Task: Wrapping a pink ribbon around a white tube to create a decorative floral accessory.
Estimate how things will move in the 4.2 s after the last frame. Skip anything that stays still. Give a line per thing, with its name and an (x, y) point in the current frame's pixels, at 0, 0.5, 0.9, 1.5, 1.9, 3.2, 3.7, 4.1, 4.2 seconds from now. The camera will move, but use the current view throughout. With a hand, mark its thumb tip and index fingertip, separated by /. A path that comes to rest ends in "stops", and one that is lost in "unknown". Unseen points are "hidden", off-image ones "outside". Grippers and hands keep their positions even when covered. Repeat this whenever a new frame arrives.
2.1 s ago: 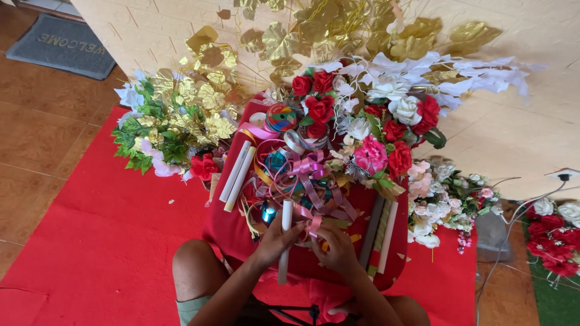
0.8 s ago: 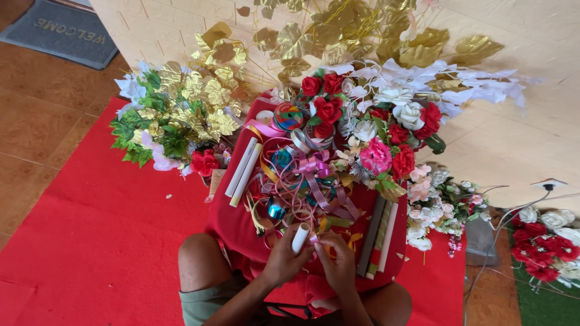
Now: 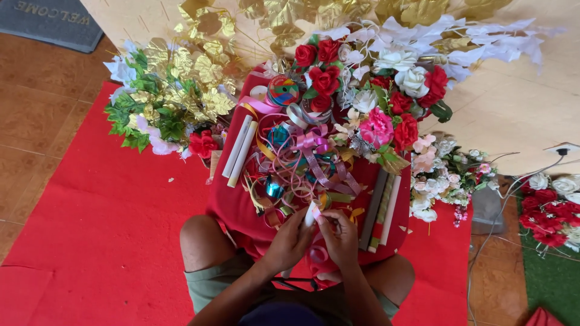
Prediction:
white tube: (304, 228) (306, 228) (306, 227) (309, 218) (309, 217) (312, 221) stops

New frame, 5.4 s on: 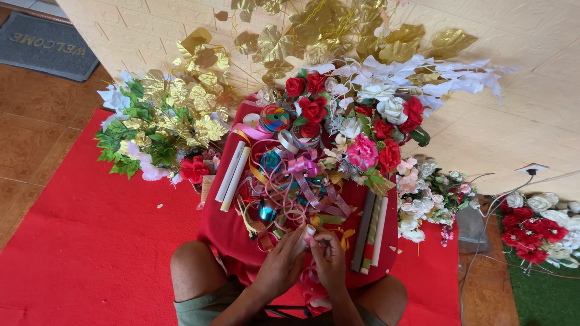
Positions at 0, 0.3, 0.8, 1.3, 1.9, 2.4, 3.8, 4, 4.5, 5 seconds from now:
white tube: (302, 243) (302, 244) (303, 242) (305, 245) (303, 245) (300, 246) (284, 269) stops
left hand: (305, 254)/(305, 224) (305, 253)/(308, 226) (304, 254)/(315, 231) (305, 253)/(311, 228) (303, 254)/(308, 226) (303, 252)/(306, 224) (297, 252)/(304, 225) (297, 253)/(305, 224) (298, 253)/(305, 227) (299, 247)/(302, 223)
right hand: (312, 241)/(313, 240) (313, 240)/(314, 239) (317, 239)/(316, 238) (316, 240)/(316, 238) (314, 241)/(314, 239) (314, 241)/(314, 240) (324, 249)/(323, 250) stops

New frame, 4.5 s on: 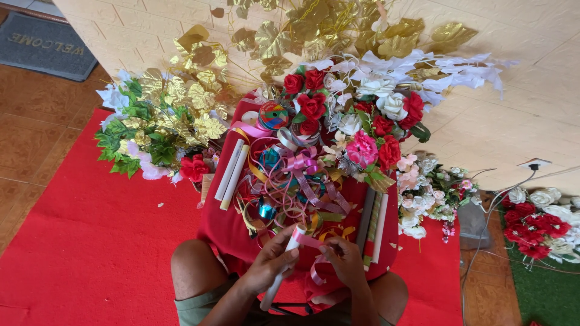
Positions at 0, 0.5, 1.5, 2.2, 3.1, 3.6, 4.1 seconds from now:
white tube: (283, 267) (283, 264) (286, 266) (287, 263) (284, 264) (282, 263) (278, 254)
left hand: (297, 251)/(304, 225) (298, 245)/(301, 221) (297, 244)/(300, 235) (292, 238)/(300, 230) (289, 236)/(298, 232) (295, 244)/(295, 231) (281, 231)/(283, 225)

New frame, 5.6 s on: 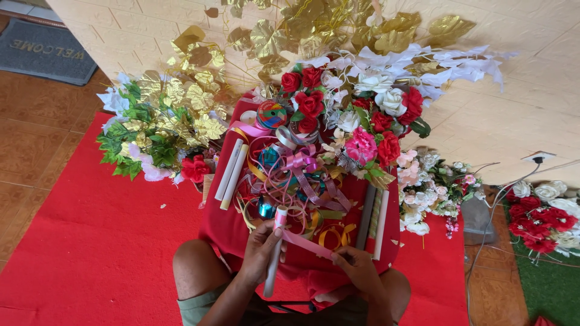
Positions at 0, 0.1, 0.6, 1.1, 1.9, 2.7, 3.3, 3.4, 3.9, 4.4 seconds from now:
white tube: (275, 252) (274, 251) (274, 251) (283, 248) (295, 240) (294, 239) (290, 239) (289, 238) (290, 242) (287, 243)
pink ribbon strip: (306, 245) (303, 243) (282, 227) (276, 223) (283, 225) (282, 225) (278, 228) (278, 226) (282, 232) (279, 234)
left hand: (280, 231)/(284, 228) (277, 229)/(282, 227) (272, 227)/(280, 226) (276, 233)/(279, 223) (286, 232)/(289, 223) (285, 229)/(288, 219) (283, 232)/(284, 215) (281, 232)/(283, 218) (287, 239)/(290, 224) (286, 240)/(288, 225)
right hand: (333, 256)/(331, 259) (329, 258)/(326, 257) (292, 281)/(284, 270) (300, 270)/(285, 271) (312, 262)/(310, 247) (317, 259)/(312, 246) (320, 257)/(309, 249) (317, 259)/(309, 247) (323, 259)/(311, 253) (316, 266)/(310, 252)

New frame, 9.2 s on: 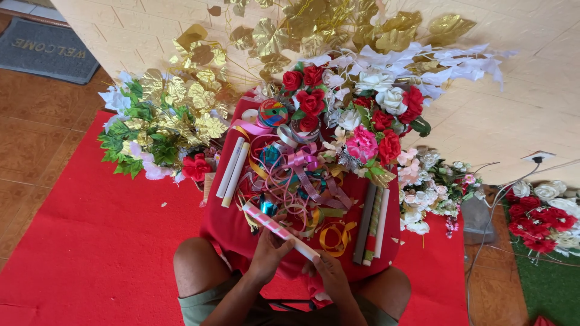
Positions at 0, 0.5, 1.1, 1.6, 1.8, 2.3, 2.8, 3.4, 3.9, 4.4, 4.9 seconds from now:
right hand: (314, 256)/(304, 253) (313, 254)/(301, 249) (318, 252)/(305, 260) (309, 258)/(299, 251) (318, 252)/(301, 259) (315, 253)/(305, 266) (311, 259)/(303, 250) (317, 254)/(306, 267) (309, 257)/(300, 250) (314, 255)/(302, 255) (311, 256)/(299, 258)

